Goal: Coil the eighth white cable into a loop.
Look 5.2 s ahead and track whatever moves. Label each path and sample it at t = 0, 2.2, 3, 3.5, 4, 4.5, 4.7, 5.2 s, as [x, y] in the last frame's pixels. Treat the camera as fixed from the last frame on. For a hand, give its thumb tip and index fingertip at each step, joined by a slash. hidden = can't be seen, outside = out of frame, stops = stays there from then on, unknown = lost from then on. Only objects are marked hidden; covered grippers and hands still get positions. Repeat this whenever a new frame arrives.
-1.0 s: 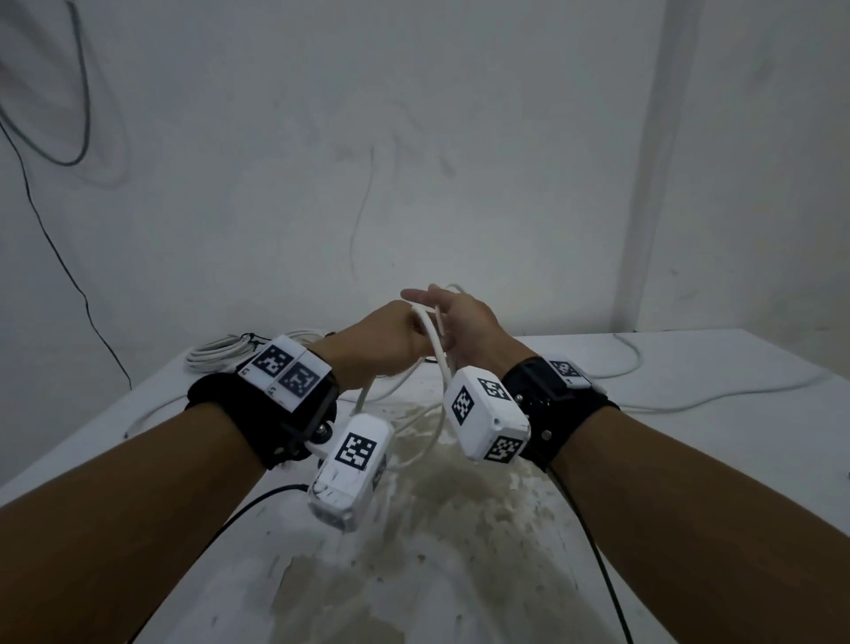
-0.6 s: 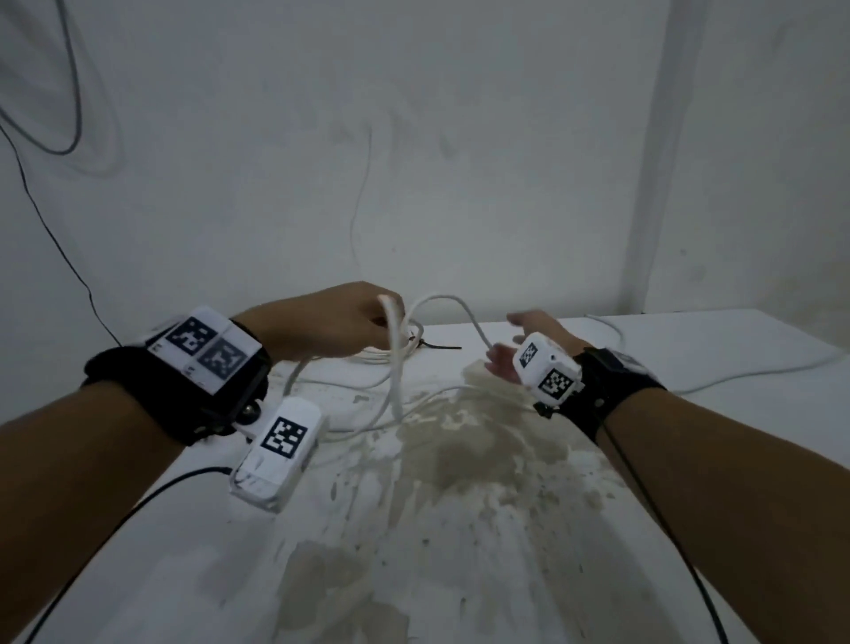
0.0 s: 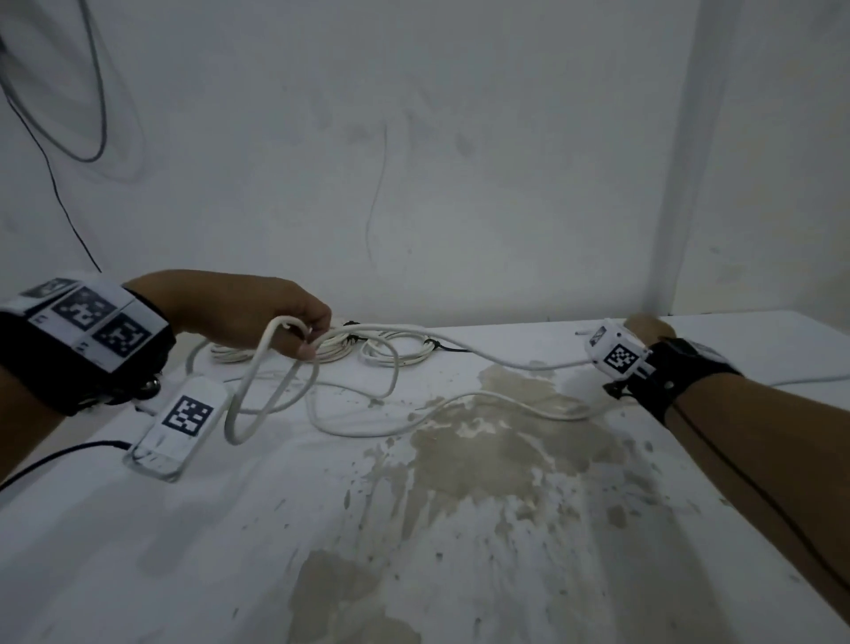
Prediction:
white cable: [359, 332] [437, 398] [362, 344] [437, 329] [431, 324] [410, 321] stops
left hand: [320, 359]/[305, 352] [317, 330]/[311, 340] [344, 211]/[375, 238] [359, 280]/[372, 298] [425, 236]/[443, 245] [403, 247]/[425, 256] [389, 242]/[413, 250] [408, 229]/[410, 240]
right hand: [617, 334]/[609, 346] [608, 323]/[601, 338] [420, 247]/[372, 292] [527, 275]/[526, 303] [466, 211]/[449, 241] [439, 236]/[420, 244] [468, 245]/[442, 235] [440, 244]/[431, 254]

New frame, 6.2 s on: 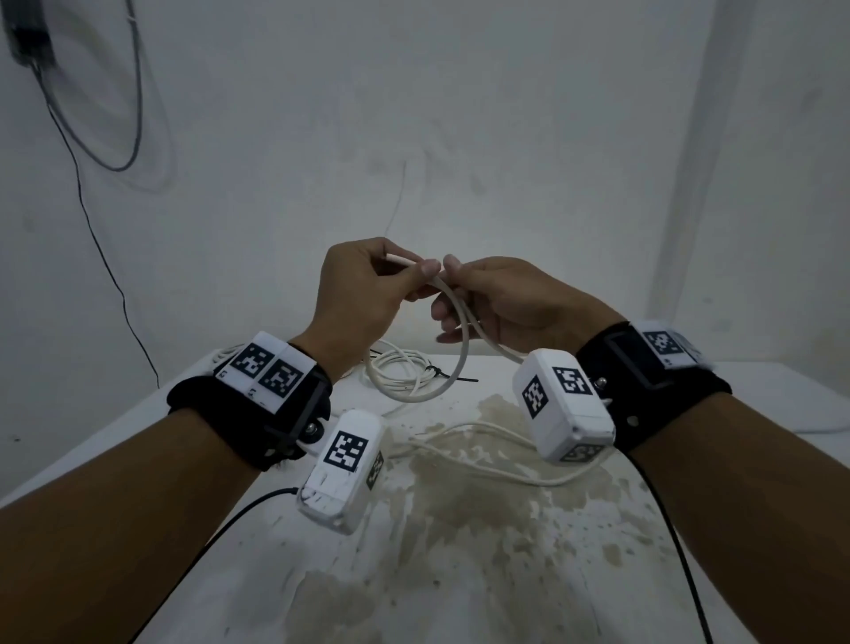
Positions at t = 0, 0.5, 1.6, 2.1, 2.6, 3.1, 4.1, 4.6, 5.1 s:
white cable: [422, 339] [466, 260] [555, 273] [496, 289] [515, 279] [434, 286] [406, 303] [402, 317] [404, 311]
left hand: [437, 260]/[421, 269] [429, 319]/[432, 363] [412, 319]/[417, 312] [387, 266]/[390, 264] [453, 347]/[459, 363] [396, 278]/[414, 297] [373, 249]/[374, 238] [387, 244]/[405, 261] [410, 248]/[419, 277]
right hand: [443, 262]/[419, 300] [509, 208]/[498, 229] [634, 214]/[614, 231] [565, 245]/[550, 260] [577, 257]/[552, 261] [498, 268]/[486, 282] [457, 291]/[449, 311] [453, 291]/[449, 311] [462, 283]/[456, 303]

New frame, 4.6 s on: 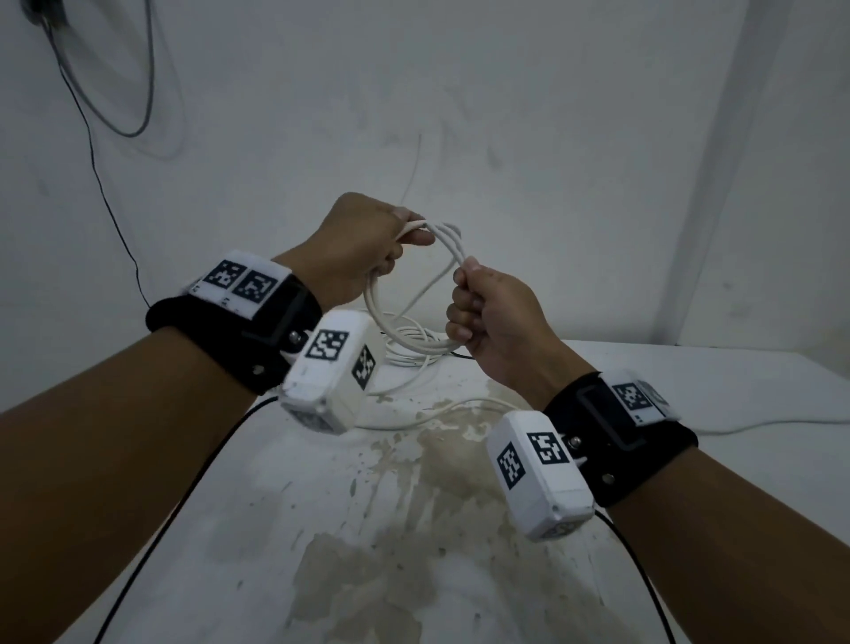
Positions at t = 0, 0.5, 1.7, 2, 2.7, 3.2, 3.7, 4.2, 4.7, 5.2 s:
white cable: [416, 288] [418, 282] [431, 281] [428, 289] [436, 282] [436, 293] [434, 285] [429, 268] stops
left hand: [402, 213]/[420, 231] [426, 217]/[434, 247] [430, 188]/[433, 217] [415, 188]/[425, 226] [418, 193]/[436, 222] [428, 196]/[443, 228] [430, 205]/[429, 220] [421, 191]/[425, 206] [418, 178]/[424, 197] [416, 179]/[418, 198]
right hand: [468, 263]/[464, 283] [478, 256]/[472, 275] [470, 229]/[467, 246] [461, 250]/[450, 257] [480, 222]/[476, 257] [473, 229]/[473, 264] [475, 246]/[455, 259] [482, 217]/[477, 247] [479, 214]/[460, 240] [475, 223]/[459, 240]

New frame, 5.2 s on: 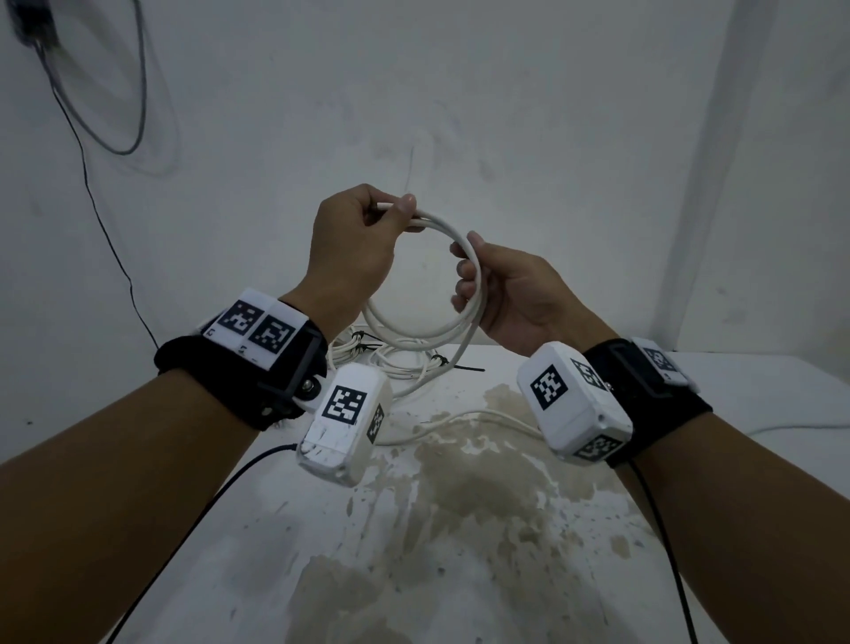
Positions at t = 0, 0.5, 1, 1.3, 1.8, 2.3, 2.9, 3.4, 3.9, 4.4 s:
white cable: [424, 281] [422, 283] [480, 228] [495, 248] [468, 267] [440, 278] [474, 258] [457, 265] [444, 277] [430, 284]
left hand: [407, 194]/[410, 213] [412, 197]/[410, 213] [454, 295]/[459, 365] [397, 283]/[417, 270] [404, 214]/[431, 230] [423, 207]/[448, 223] [384, 252]/[411, 263] [390, 246]/[417, 243] [431, 210]/[430, 247] [442, 191]/[443, 230]
right hand: [467, 237]/[452, 254] [459, 228]/[443, 254] [545, 199]/[522, 219] [556, 225]/[532, 243] [539, 222]/[521, 249] [508, 239]/[489, 265] [545, 231]/[521, 249] [522, 241]/[502, 263] [497, 251]/[483, 280] [520, 240]/[479, 279]

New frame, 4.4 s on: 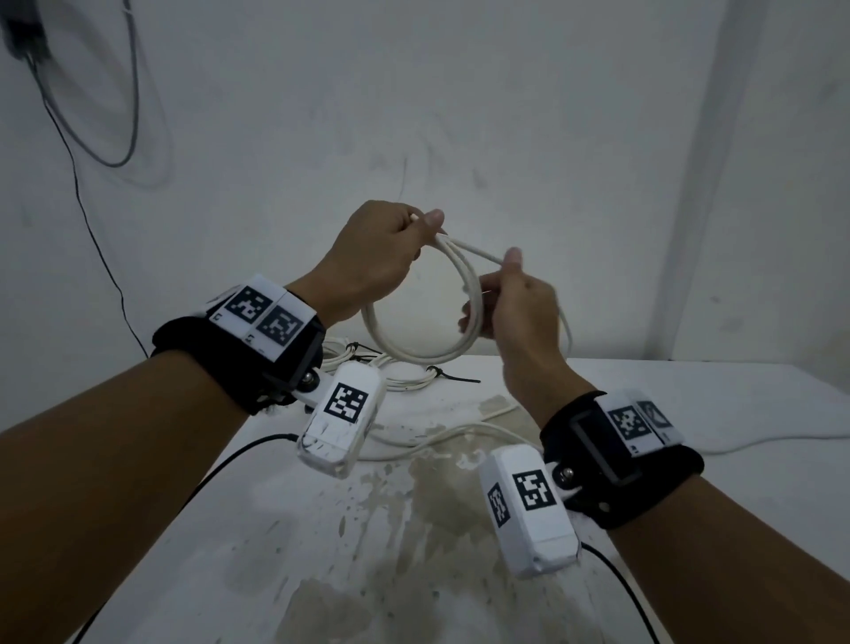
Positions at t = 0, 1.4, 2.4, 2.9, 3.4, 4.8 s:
white cable: [422, 297] [442, 271] [521, 261] [468, 258] [467, 259] [430, 308]
left hand: [433, 204]/[435, 243] [402, 204]/[391, 229] [433, 298]/[452, 286] [406, 227]/[422, 252] [399, 237]/[414, 244] [430, 223]/[452, 255]
right hand: [512, 253]/[472, 293] [486, 210]/[488, 259] [586, 208]/[573, 250] [545, 211]/[528, 264] [550, 218]/[532, 266] [469, 241]/[487, 290]

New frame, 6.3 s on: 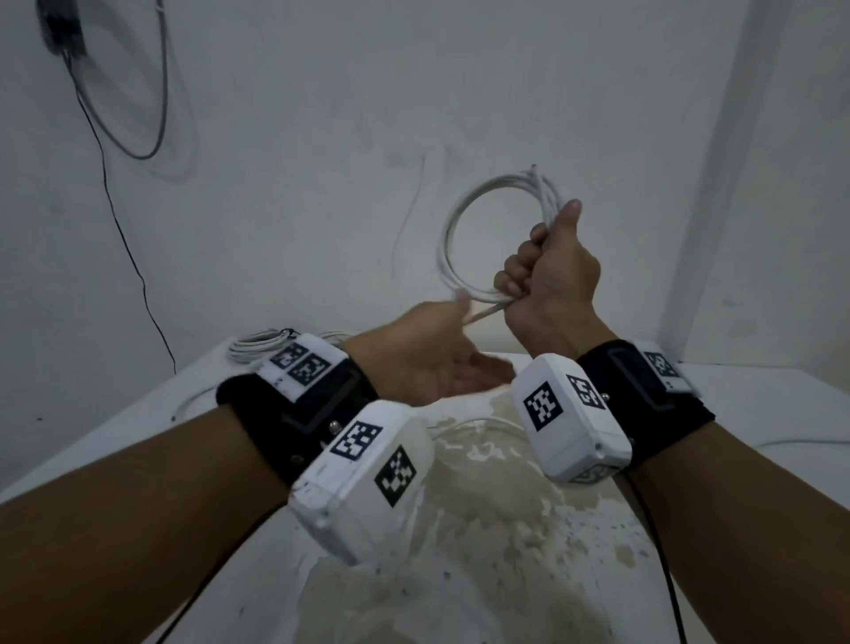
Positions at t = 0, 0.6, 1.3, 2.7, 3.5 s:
white cable: [497, 239] [449, 294] [434, 309] [445, 321] [483, 367]
left hand: [472, 299]/[487, 352] [406, 226]/[432, 238] [424, 224]/[427, 257] [453, 245]/[458, 258] [500, 290]/[487, 309]
right hand: [571, 204]/[536, 240] [509, 244]/[497, 290] [478, 264]/[481, 294] [479, 269]/[453, 295] [508, 295]/[492, 333]

